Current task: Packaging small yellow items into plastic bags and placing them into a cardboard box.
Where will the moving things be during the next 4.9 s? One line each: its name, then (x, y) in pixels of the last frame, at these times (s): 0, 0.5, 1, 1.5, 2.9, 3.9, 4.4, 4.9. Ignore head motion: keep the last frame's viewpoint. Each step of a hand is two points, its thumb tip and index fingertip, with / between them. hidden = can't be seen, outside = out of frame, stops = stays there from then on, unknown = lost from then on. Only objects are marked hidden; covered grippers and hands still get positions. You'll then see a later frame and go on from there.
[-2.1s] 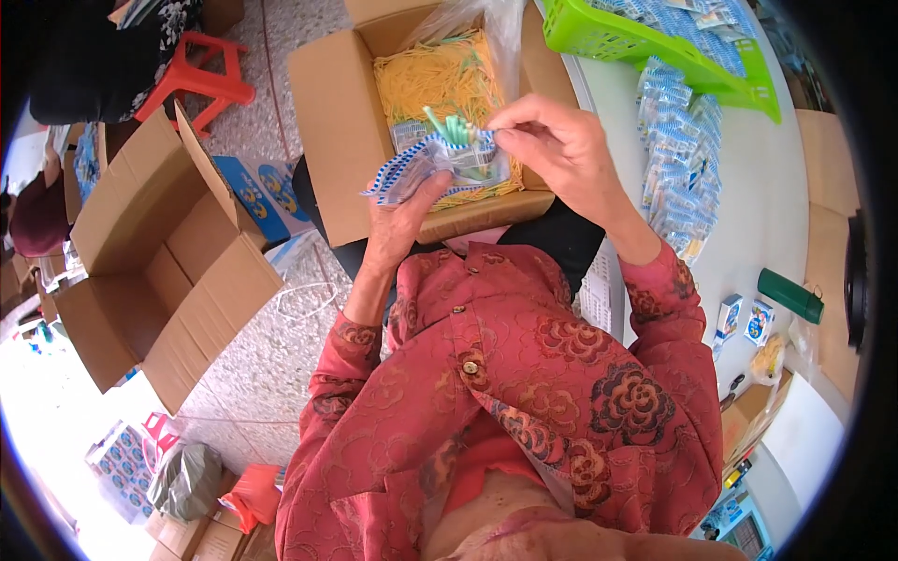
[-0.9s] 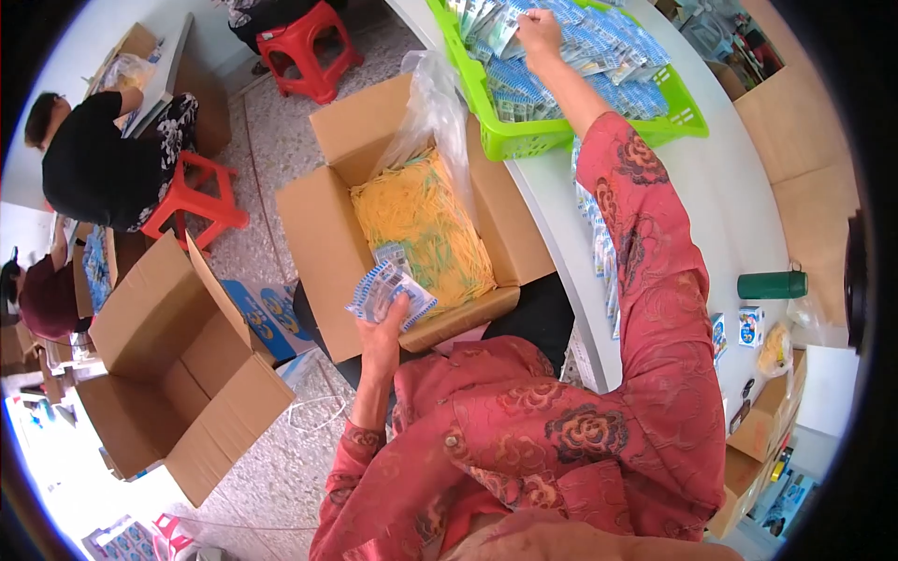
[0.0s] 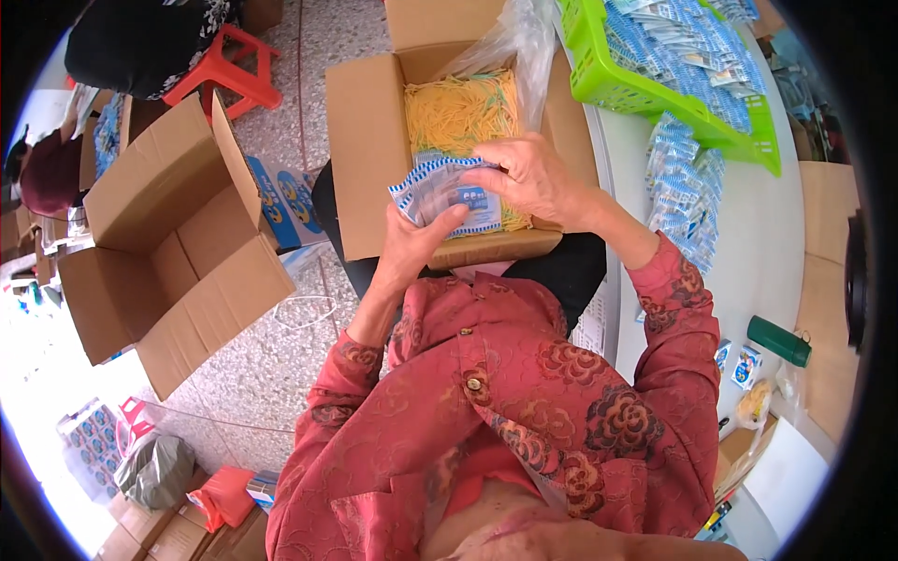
stack of blue-striped plastic bags: (438, 194) (414, 195) (416, 196) (420, 198) (394, 193) (384, 216) stops
blue-striped plastic bag: (470, 198) (464, 199) (464, 212) (468, 207) (436, 195) (422, 211) stops
left hand: (462, 209)/(455, 178) (455, 215)/(441, 181) (459, 221)/(446, 187) (461, 218)/(450, 187) (436, 198)/(422, 178) (417, 220)/(401, 197) (418, 220)/(405, 202) (420, 218)/(411, 203)
right hand: (469, 180)/(483, 174) (470, 193)/(471, 163) (475, 192)/(478, 172) (478, 189)/(476, 170) (439, 195)/(439, 182) (485, 209)/(492, 206) stops

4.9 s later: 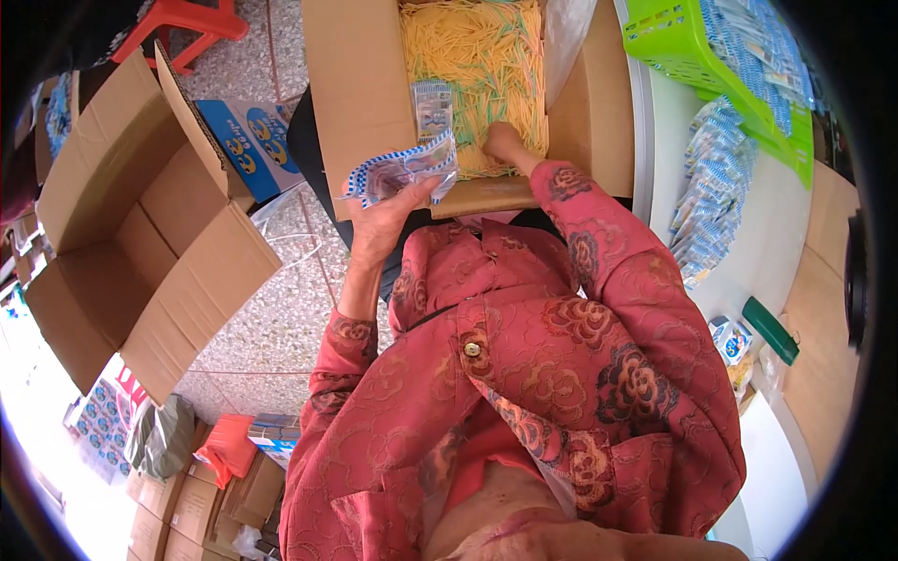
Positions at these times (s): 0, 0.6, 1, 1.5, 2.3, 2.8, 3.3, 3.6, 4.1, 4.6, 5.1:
stack of blue-striped plastic bags: (393, 175) (399, 186) (427, 192) (450, 193) (455, 193) (458, 187) (462, 182) (459, 181) (463, 184) (465, 190) (463, 194)
blue-striped plastic bag: (442, 168) (448, 182) (476, 191) (501, 205) (503, 217) (503, 208) (504, 210) (500, 209) (513, 203) stops
bunch of yellow sticks: hidden (502, 150) (508, 131) (570, 205) (558, 220) (553, 252) (553, 265) (553, 263) (582, 202) (568, 172) (563, 177)
left hand: (433, 178)/(421, 158) (439, 190)/(426, 168) (460, 202)/(452, 183) (487, 210)/(478, 185) (495, 213)/(490, 195) (498, 206)/(490, 182) (503, 212)/(493, 178) (503, 213)/(494, 179) (504, 213)/(489, 177) (501, 214)/(497, 195) (502, 219)/(499, 194)
right hand: (486, 148)/(490, 142) (494, 155)/(500, 150) (500, 137)/(501, 134) (551, 212)/(551, 202) (536, 231)/(533, 223) (551, 258)/(545, 259) (554, 274)/(546, 275) (553, 273)/(545, 277) (566, 223)/(563, 201) (562, 171)/(552, 164) (546, 190)/(543, 177)

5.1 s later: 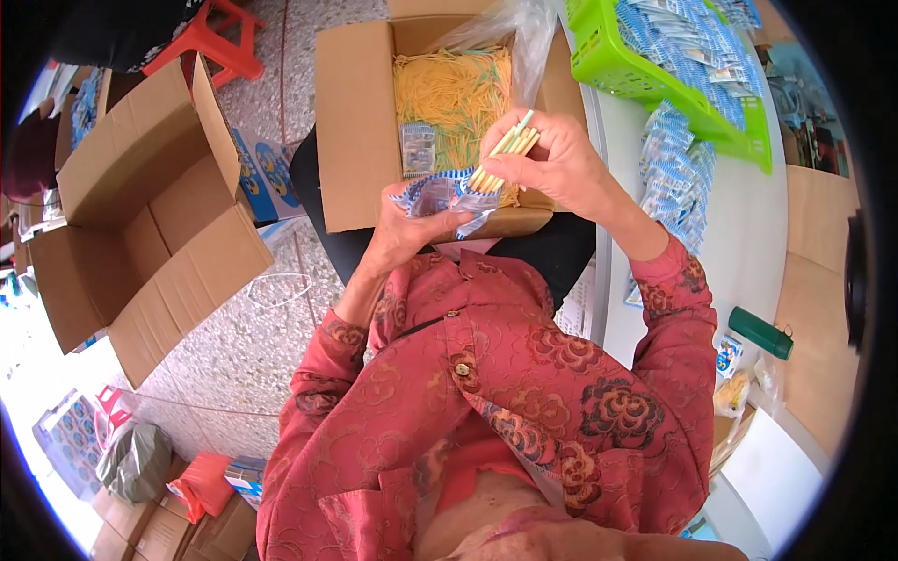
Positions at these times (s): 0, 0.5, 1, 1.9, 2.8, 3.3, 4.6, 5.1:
stack of blue-striped plastic bags: (432, 195) (424, 188) (414, 181) (417, 169) (434, 155) (428, 165) (408, 173) (386, 169)
blue-striped plastic bag: (477, 205) (473, 201) (468, 187) outside hidden hidden hidden hidden
bunch of yellow sticks: (504, 156) (494, 170) (475, 167) hidden hidden hidden hidden hidden
blue-striped plastic bag: hidden hidden hidden hidden hidden (467, 174) (452, 176) (424, 168)
left hand: (466, 215)/(463, 196) (464, 208)/(458, 181) (457, 204)/(448, 167) (425, 176)/(419, 151) (449, 163)/(441, 140) (458, 186)/(454, 157) (454, 189)/(439, 160) (436, 178)/(426, 158)
right hand: (490, 166)/(489, 159) (484, 186)/(479, 162) (500, 174)/(485, 155) (673, 2)/outside (539, 68)/(540, 52) (468, 164)/(479, 153) (472, 186)/(472, 163) (439, 175)/(442, 164)

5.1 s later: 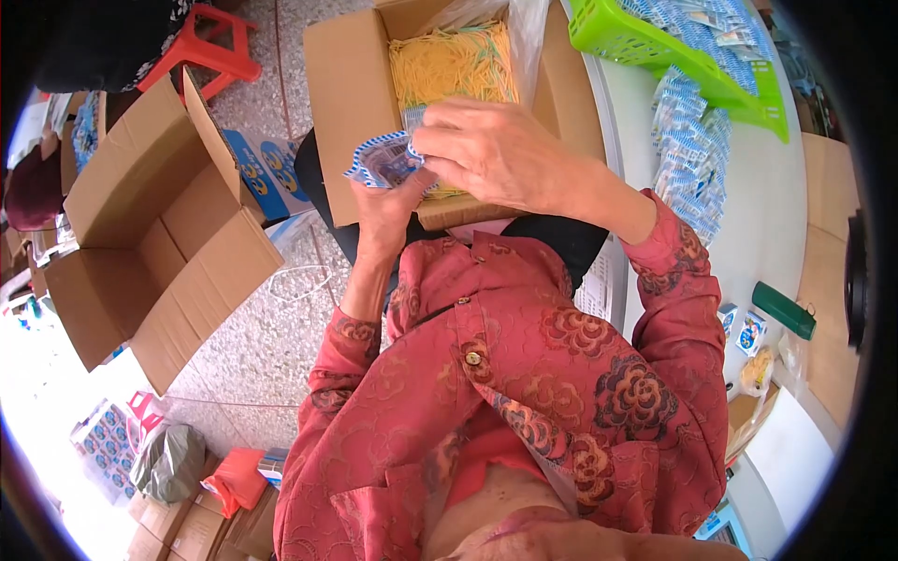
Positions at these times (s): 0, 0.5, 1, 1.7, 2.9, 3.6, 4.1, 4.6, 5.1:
stack of blue-striped plastic bags: (382, 161) (393, 168) (363, 173) (357, 177) (355, 179) (388, 182) (425, 163) (436, 158) (437, 153)
blue-striped plastic bag: (420, 157) (433, 156) (408, 152) (397, 159) (396, 160) (432, 170) (465, 159) (477, 165) (479, 160)
bunch of green and yellow sticks: hidden hidden hidden hidden (475, 147) (489, 125) (509, 91) (508, 144) (524, 120)
left hand: (435, 165)/(422, 146) (440, 172)/(427, 157) (414, 175)/(394, 148) (403, 171)/(391, 158) (401, 175)/(388, 159) (433, 186)/(420, 169) (466, 181)/(451, 156) (480, 183)/(467, 156) (478, 176)/(467, 151)
right hand: (433, 164)/(436, 152) (461, 147)/(456, 138) (475, 145)/(477, 145) (453, 153)/(460, 147) (459, 148)/(468, 147) (478, 136)/(478, 133) (492, 93)/(488, 86) (486, 147)/(488, 132) (508, 136)/(507, 120)

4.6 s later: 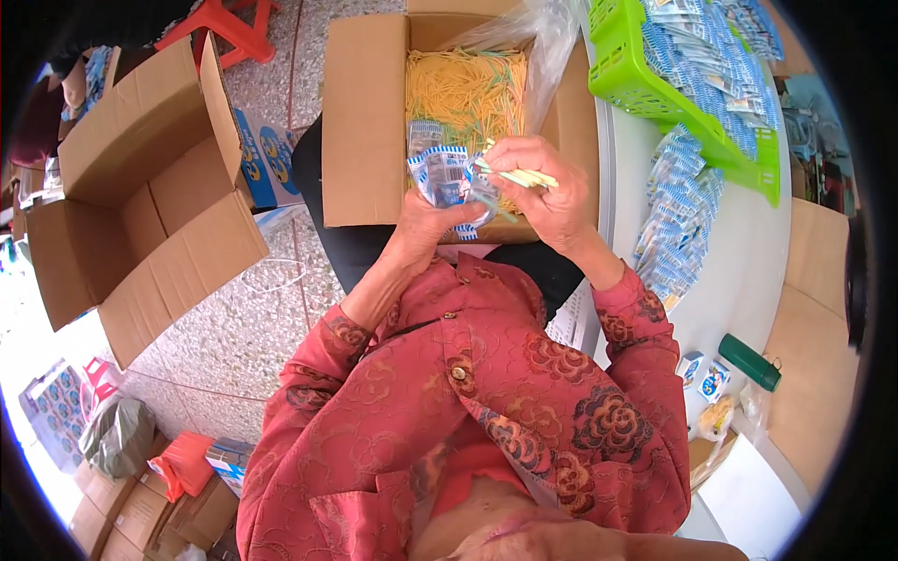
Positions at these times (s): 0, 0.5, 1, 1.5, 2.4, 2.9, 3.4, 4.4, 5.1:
stack of blue-striped plastic bags: (442, 175) (444, 171) (445, 184) (448, 182) (419, 156) (417, 166) (414, 178) (428, 173) (401, 167)
blue-striped plastic bag: (480, 189) (483, 185) (486, 181) (490, 184) (526, 152) (672, 4) outside hidden hidden
bunch of green and yellow sticks: (518, 175) (539, 155) (528, 152) (510, 158) hidden hidden hidden hidden hidden
left hand: (480, 207)/(472, 179) (480, 200)/(472, 174) (475, 201)/(473, 187) (481, 201)/(478, 184) (440, 168)/(434, 150) (426, 173)/(425, 156) (433, 188)/(430, 168) (458, 190)/(452, 159) (454, 187)/(439, 158)
right hand: (495, 174)/(501, 161) (522, 168)/(524, 153) (515, 158)/(510, 152) (499, 174)/(494, 146) (561, 132)/(551, 130) (691, 7)/(684, 2) outside (477, 165)/(492, 154) (491, 164)/(489, 142)

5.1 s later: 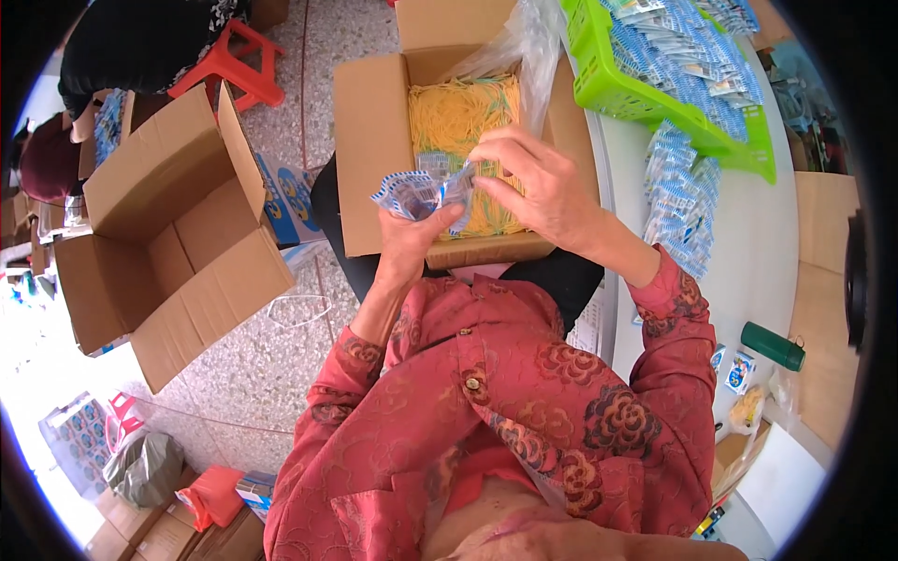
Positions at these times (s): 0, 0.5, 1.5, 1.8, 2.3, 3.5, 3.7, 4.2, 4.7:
stack of blue-striped plastic bags: (410, 195) (405, 192) (396, 182) (401, 183) (393, 190) (383, 219) stops
blue-striped plastic bag: (456, 192) (454, 187) (447, 185) (447, 181) (434, 189) (422, 202) stops
left hand: (459, 208)/(442, 184) (460, 205)/(442, 178) (451, 197)/(433, 173) (448, 195)/(431, 170) (438, 199)/(424, 173) (424, 218)/(412, 197) (423, 216)/(413, 198) (424, 209)/(415, 193) (427, 217)/(417, 197)
right hand: (487, 184)/(481, 163) (485, 174)/(481, 154) (466, 181)/(465, 166) (454, 182)/(453, 168) (437, 188)/(438, 172) (472, 177)/(483, 177) (472, 175)/(477, 177) (471, 180)/(471, 181) (486, 189)/(491, 188)

